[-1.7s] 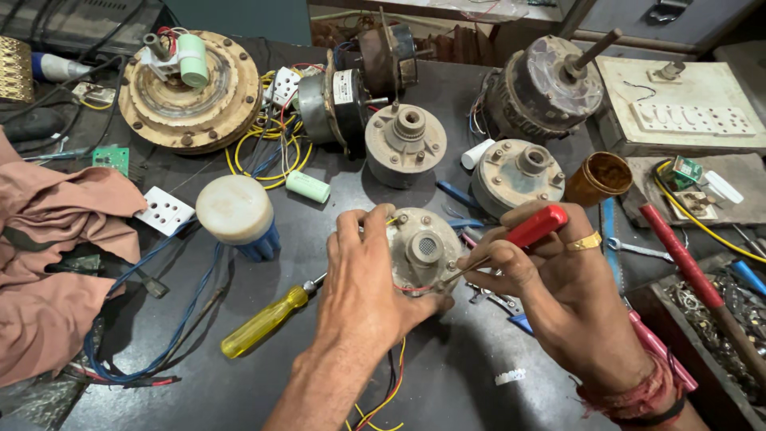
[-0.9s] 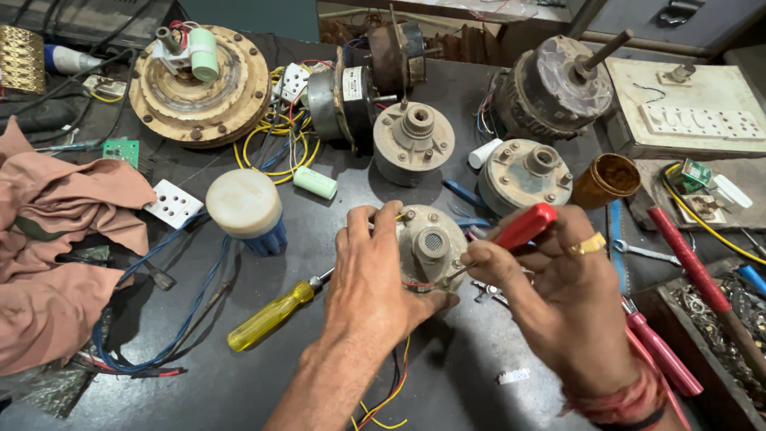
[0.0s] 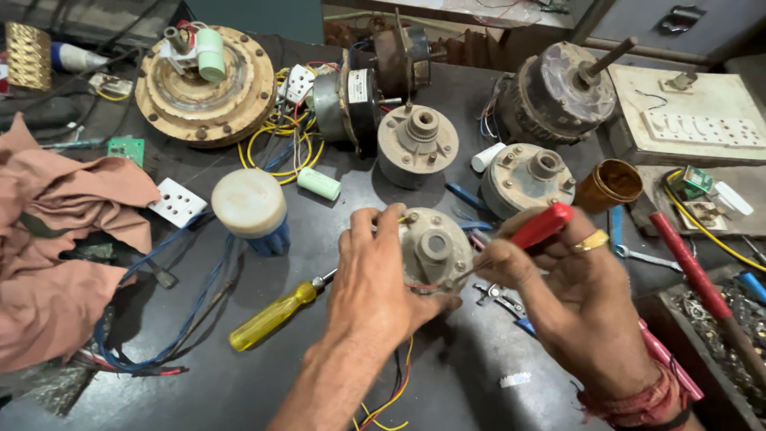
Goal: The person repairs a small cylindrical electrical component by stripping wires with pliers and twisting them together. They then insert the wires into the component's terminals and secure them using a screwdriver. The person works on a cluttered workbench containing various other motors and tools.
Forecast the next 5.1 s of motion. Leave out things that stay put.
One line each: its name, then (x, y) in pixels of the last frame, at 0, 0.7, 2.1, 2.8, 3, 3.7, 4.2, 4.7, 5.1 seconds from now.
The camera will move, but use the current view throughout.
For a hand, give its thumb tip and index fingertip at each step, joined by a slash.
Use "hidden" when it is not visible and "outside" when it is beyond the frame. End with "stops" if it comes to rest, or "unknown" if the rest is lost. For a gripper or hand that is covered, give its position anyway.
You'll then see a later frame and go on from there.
gray round horn driver with mesh opening: (431, 250) (426, 251) (428, 247) (431, 248) (430, 249) (430, 250) (440, 261) (441, 263) (428, 253)
red-handled screwdriver: (517, 241) (558, 224) (561, 259) stops
pink and white toothbrush: hidden (532, 287) (510, 290) (523, 281) (526, 277) (543, 285) (519, 241) (513, 244) (550, 289)
left hand: (451, 309)/(396, 205) (450, 305)/(386, 201) (450, 308)/(385, 203) (453, 309)/(388, 202) (451, 310)/(387, 203) (453, 313)/(387, 202) (450, 321)/(409, 206) (452, 323)/(415, 207) (453, 312)/(390, 207)
right hand: (504, 255)/(512, 226) (541, 238)/(549, 224) (525, 300)/(537, 304) (539, 279)/(545, 285) (535, 282)/(537, 285) (549, 299)/(554, 300) (530, 253)/(535, 253) (520, 255)/(543, 253) (556, 285)/(567, 288)

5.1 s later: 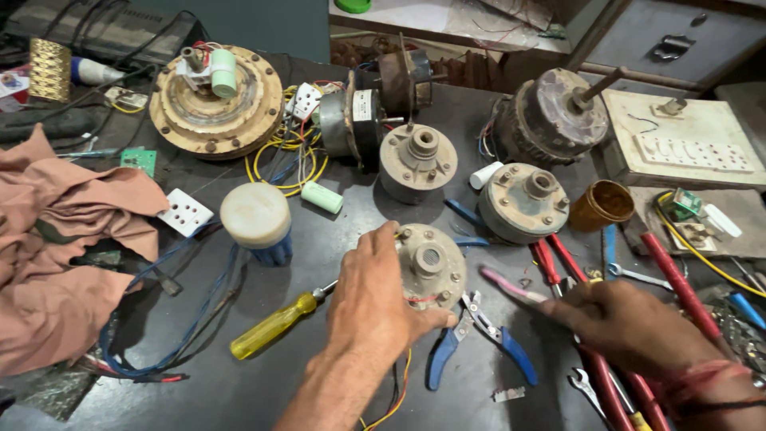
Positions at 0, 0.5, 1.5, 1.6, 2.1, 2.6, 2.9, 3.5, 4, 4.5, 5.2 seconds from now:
gray round horn driver with mesh opening: (426, 266) (425, 267) (445, 251) (469, 232) (680, 194) (611, 217) (537, 243) (440, 271) (445, 270) (467, 266) (467, 266)
pink and white toothbrush: (545, 303) (547, 312) (553, 335) stops
red and yellow wires: (402, 389) (402, 389) (405, 354) (395, 325) (344, 173) (236, 141) (197, 222) (287, 289) (276, 285) (267, 276) (236, 284)
left hand: (450, 324)/(390, 221) (433, 289)/(405, 223) (410, 208)/(390, 218) (404, 212)/(384, 245) (313, 180)/(313, 235) (204, 149)/(228, 179) (121, 103)/(130, 159) (325, 335)/(331, 277) (294, 319)/(270, 336) (277, 317)/(257, 327) (298, 317)/(308, 327)
right hand: (550, 300)/(562, 302) (456, 312)/(448, 285) (407, 284)/(439, 225) (447, 251)/(474, 203) (658, 194)/(691, 168) (578, 228)/(618, 191) (502, 284)/(547, 210) (416, 323)/(442, 234) (432, 320)/(456, 230) (614, 324)/(634, 333) (628, 396)/(655, 330)

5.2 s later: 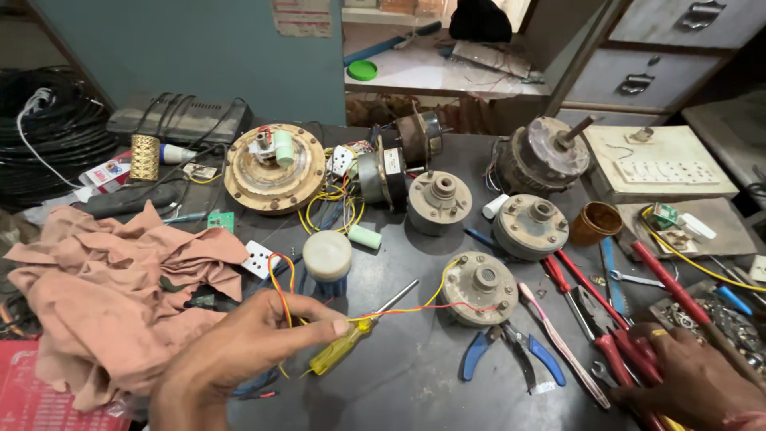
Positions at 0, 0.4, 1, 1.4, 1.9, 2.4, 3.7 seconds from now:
red-handled combination pliers: (610, 342) (610, 338) (594, 342) (458, 409) (353, 384) (339, 364) (465, 378)
red and yellow wires: (293, 305) (285, 298) (250, 305) (255, 299) (253, 300) (256, 300) (186, 248)
left hand: (339, 331)/(344, 342) (333, 314)/(337, 324) (304, 322)/(305, 327) (308, 315)/(311, 321) (311, 318)/(311, 323) (310, 321)/(308, 328) (245, 222)/(251, 223)
right hand: (619, 395)/(636, 335) (619, 382)/(635, 335) (588, 360)/(603, 335) (506, 361)/(515, 329) (364, 384)/(366, 350) (358, 378)/(370, 344) (471, 383)/(481, 328)

